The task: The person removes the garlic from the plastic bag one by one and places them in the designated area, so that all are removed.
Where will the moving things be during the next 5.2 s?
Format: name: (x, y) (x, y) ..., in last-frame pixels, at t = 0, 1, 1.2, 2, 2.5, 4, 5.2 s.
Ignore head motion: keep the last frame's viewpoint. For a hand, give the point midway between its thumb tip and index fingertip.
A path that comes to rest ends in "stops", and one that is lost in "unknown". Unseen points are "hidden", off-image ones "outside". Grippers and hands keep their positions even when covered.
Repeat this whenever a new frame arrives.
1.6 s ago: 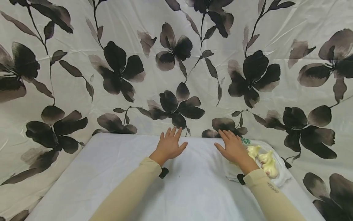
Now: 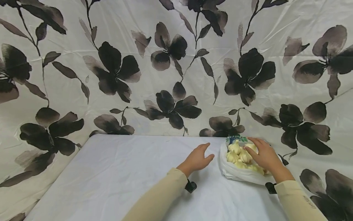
white plastic bag of garlic: (251, 162) (251, 162) (251, 162) (250, 162) (250, 161) (228, 160) (196, 159)
purple-streaked garlic bulb: (267, 168) (267, 168) (267, 168) (267, 167) (267, 167) (246, 166) (213, 164)
white garlic bulb: (262, 155) (262, 155) (262, 155) (263, 155) (263, 154) (243, 154) (212, 152)
white garlic bulb: (253, 168) (253, 168) (253, 168) (256, 169) (255, 169) (234, 168) (200, 166)
left hand: (206, 148) (218, 154) (218, 154) (218, 154) (216, 155) (196, 152) (164, 153)
right hand: (241, 142) (257, 147) (259, 148) (270, 150) (271, 157) (248, 157) (215, 155)

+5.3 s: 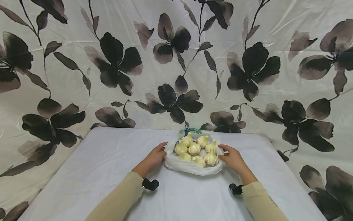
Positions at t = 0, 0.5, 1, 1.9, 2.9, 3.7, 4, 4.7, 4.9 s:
white plastic bag of garlic: (194, 153) (183, 153) stops
purple-streaked garlic bulb: (211, 159) (200, 158) (197, 159) (197, 159) (197, 159) (197, 158) (198, 155) (212, 145) (220, 144)
white garlic bulb: (211, 148) (201, 147) stops
white garlic bulb: (198, 161) (187, 161) stops
left hand: (163, 147) (151, 147) (151, 147) (151, 143) (153, 145) stops
right hand: (213, 150) (201, 149) (200, 151) (202, 147) (193, 148) (193, 148) (195, 145) (209, 136) (216, 135)

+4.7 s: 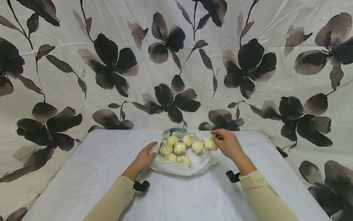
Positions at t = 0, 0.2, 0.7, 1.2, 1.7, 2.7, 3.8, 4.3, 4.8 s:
purple-streaked garlic bulb: (210, 144) (217, 142) (233, 143) (247, 146) (255, 149) (262, 152) stops
right hand: (206, 135) (213, 133) (230, 133) (243, 136) (252, 139) (261, 145) (255, 139) (242, 133) (229, 131)

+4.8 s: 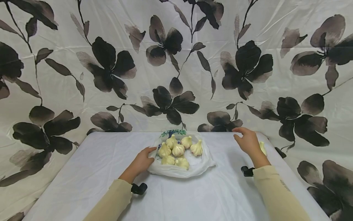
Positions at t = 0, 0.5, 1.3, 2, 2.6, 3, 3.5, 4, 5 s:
white garlic bulb: (196, 149) (196, 149) (196, 149) (196, 149) (196, 149) (196, 150) (195, 149) (194, 147) (203, 139)
right hand: (228, 132) (218, 133) (205, 135) (197, 138) (194, 140) (192, 140) (190, 141) (189, 139) (199, 131)

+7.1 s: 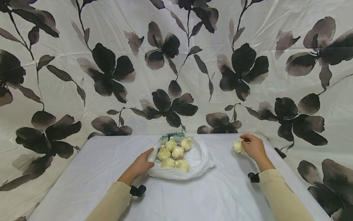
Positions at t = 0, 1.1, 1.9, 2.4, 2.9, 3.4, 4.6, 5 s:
white garlic bulb: (239, 147) (244, 152) stops
right hand: (236, 138) (240, 143) (238, 143) (232, 140) (225, 141) (215, 143) (189, 148) (180, 154)

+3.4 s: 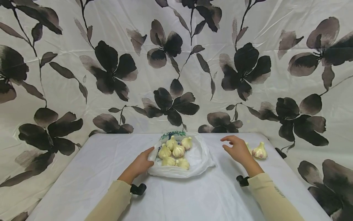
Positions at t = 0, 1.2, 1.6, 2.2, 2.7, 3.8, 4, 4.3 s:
white garlic bulb: (183, 163) (183, 163) (183, 163) (183, 163) (182, 163) (185, 161) (188, 158) (193, 154)
right hand: (216, 142) (190, 147) (181, 153) (174, 159) (171, 162) (177, 153) (180, 150) (187, 146)

